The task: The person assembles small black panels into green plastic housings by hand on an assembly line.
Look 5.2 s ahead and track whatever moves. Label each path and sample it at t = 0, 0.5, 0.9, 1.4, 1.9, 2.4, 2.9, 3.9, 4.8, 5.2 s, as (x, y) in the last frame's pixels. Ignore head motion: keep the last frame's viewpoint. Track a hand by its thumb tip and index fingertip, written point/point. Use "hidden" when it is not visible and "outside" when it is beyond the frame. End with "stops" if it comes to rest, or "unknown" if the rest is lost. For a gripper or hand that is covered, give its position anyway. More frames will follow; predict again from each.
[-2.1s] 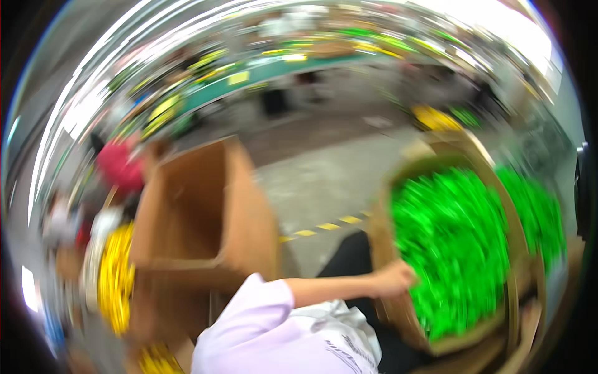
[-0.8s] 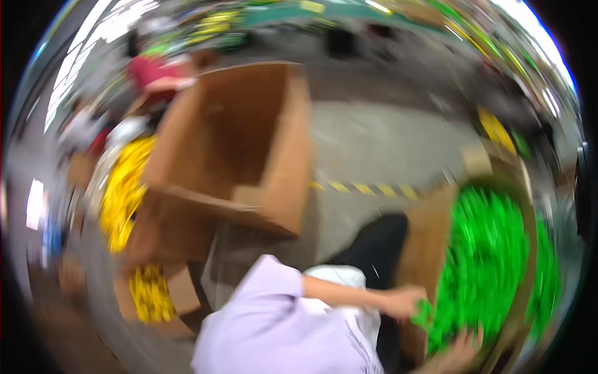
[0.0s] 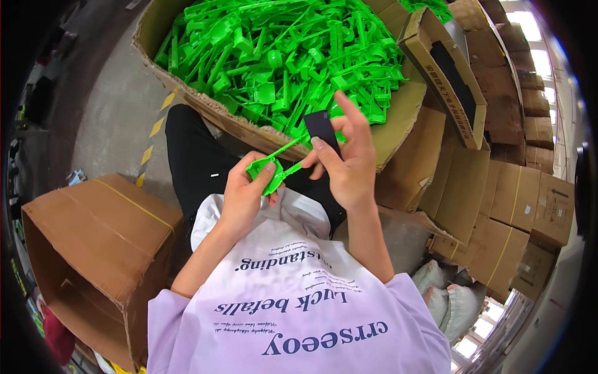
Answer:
green plastic housing: (294, 157) (286, 151) (289, 148) (290, 148) (293, 147) (295, 150) (294, 151) (314, 172) hidden hidden
small black panel: (322, 137) (305, 148) (300, 146) (296, 145) (299, 143) (302, 147) (299, 148) (323, 170) hidden hidden
left hand: (273, 162)/(274, 168) (269, 161)/(272, 164) (275, 162)/(277, 167) (272, 161)/(274, 168) (273, 160)/(274, 168) (273, 159)/(276, 168) (274, 159)/(272, 167) (301, 179)/(301, 175) (259, 87)/(258, 80) (253, 84)/(250, 85)
right hand: (316, 144)/(333, 103) (306, 149)/(315, 125) (306, 138)/(323, 129) (312, 128)/(320, 133) (322, 132)/(331, 132) (323, 138)/(332, 139) (320, 142)/(335, 146) (359, 150)/(353, 158) (439, 197)/(432, 196) (465, 113)/(457, 116)

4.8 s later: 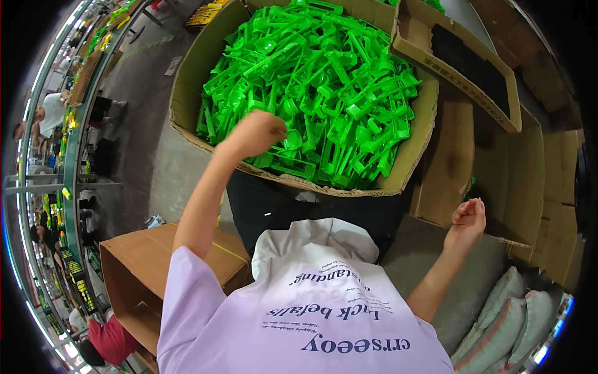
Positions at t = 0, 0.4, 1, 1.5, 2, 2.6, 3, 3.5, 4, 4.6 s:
green plastic housing: hidden hidden (290, 147) (322, 165) (317, 175) (313, 181) (310, 184) (312, 183) (314, 185) (317, 188)
small black panel: hidden hidden hidden (456, 52) (350, 120) (320, 177) (308, 183) (313, 181) (310, 183) (321, 184)
left hand: (283, 137)/(283, 131) (285, 132)/(283, 133) (267, 170)/(265, 159) (307, 180)/(303, 179) (302, 194)/(305, 202) (299, 199)/(305, 203) stops
right hand: (482, 202)/(473, 203) (478, 97)/(471, 104) (453, 69)/(461, 68) (463, 57)/(474, 58) (345, 120)/(356, 92) (322, 173)/(338, 159) (306, 180)/(318, 171) (321, 167)/(330, 170) (323, 166)/(330, 163) (339, 172)/(358, 168)

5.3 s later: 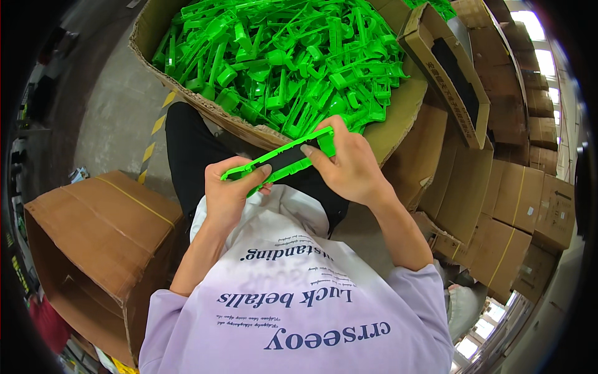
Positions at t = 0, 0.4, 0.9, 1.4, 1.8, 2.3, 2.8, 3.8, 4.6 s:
green plastic housing: (282, 161) (300, 159) (451, 188) hidden hidden hidden hidden hidden hidden
small black panel: (288, 158) (305, 158) hidden hidden hidden hidden hidden hidden hidden
green plastic housing: hidden hidden hidden hidden hidden (298, 145) (310, 150) (293, 151) (290, 149)
small black panel: hidden hidden hidden hidden hidden hidden (442, 58) (355, 107) (306, 148)
left hand: (268, 169)/(267, 170) (281, 171)/(282, 164) (283, 66)/(273, 60) (232, 83)/(238, 77) (243, 80)/(241, 76) (267, 126)/(265, 130) (278, 142)/(276, 146) (265, 159)/(265, 163) (269, 159)/(275, 165)
right hand: (310, 153)/(325, 133) (336, 147)/(338, 136) (451, 213)/(442, 202) (443, 196)/(427, 213) (447, 191)/(434, 204) (449, 87)/(457, 87) (441, 80)/(448, 78) (359, 114)/(366, 103) (308, 141)/(331, 134)

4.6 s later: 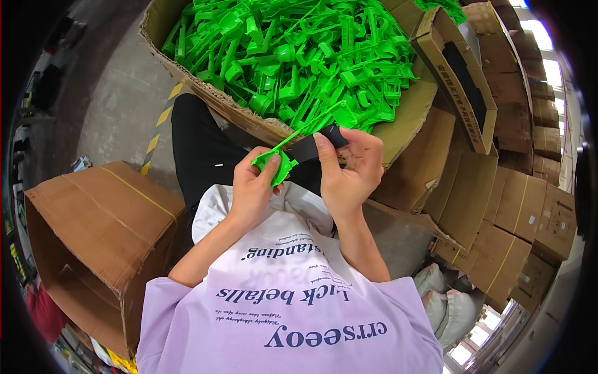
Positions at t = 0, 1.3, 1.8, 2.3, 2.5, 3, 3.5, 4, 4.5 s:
green plastic housing: (299, 145) (298, 142) (299, 139) (318, 133) (315, 127) (315, 122) (297, 120) (307, 119) (299, 125)
small black panel: (317, 144) (307, 144) (307, 136) (323, 128) (321, 125) (319, 122) (300, 117) (310, 117) (302, 123)
left hand: (278, 154)/(283, 160) (278, 153)/(283, 157) (280, 147)/(282, 152) (294, 139)/(296, 144) (288, 135)/(292, 140) (288, 132)/(292, 139) (285, 130)/(282, 135) (290, 135)/(286, 139) (280, 139)/(280, 143)
right hand: (319, 138)/(342, 131) (317, 135)/(334, 147) (332, 120)/(341, 136) (355, 127)/(362, 112) (340, 116)/(348, 114) (334, 112)/(345, 114) (312, 107)/(316, 95) (313, 108)/(316, 80) (312, 106)/(319, 86)

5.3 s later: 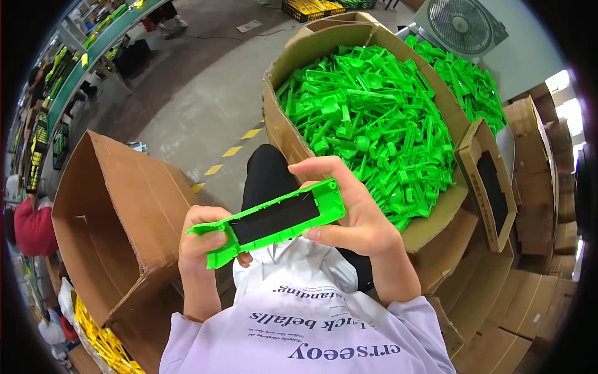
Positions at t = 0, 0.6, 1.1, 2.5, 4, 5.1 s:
green plastic housing: (269, 223) (293, 230) (303, 234) (358, 187) hidden hidden
small black panel: (275, 219) (296, 231) (309, 233) (358, 186) hidden hidden
left hand: (221, 236)/(242, 224) (231, 236)/(258, 234) (251, 241)/(269, 234) (357, 197)/(345, 201) (347, 199)/(333, 203) (364, 194)/(362, 190)
right hand: (310, 233)/(297, 166) (316, 257)/(320, 181) (337, 246)/(327, 197) (362, 193)/(368, 202) (469, 261)/(466, 252) unknown

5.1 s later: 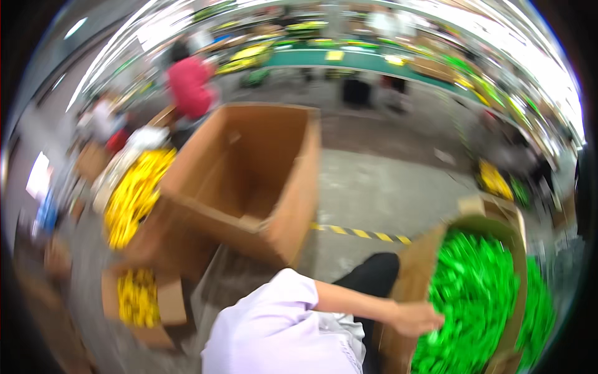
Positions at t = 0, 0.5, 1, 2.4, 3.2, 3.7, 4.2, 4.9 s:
green plastic housing: hidden (432, 331) (427, 337) (415, 336) (417, 328) stops
small black panel: hidden hidden hidden (431, 336) (422, 329) (418, 328) (417, 328) (422, 331)
left hand: (429, 329)/(430, 325) (416, 326)/(410, 319) (409, 329)/(413, 326) (405, 325)/(410, 325) (413, 326)/(413, 327) (412, 324)/(413, 326) (412, 327)/(414, 327) (410, 329)/(413, 329)

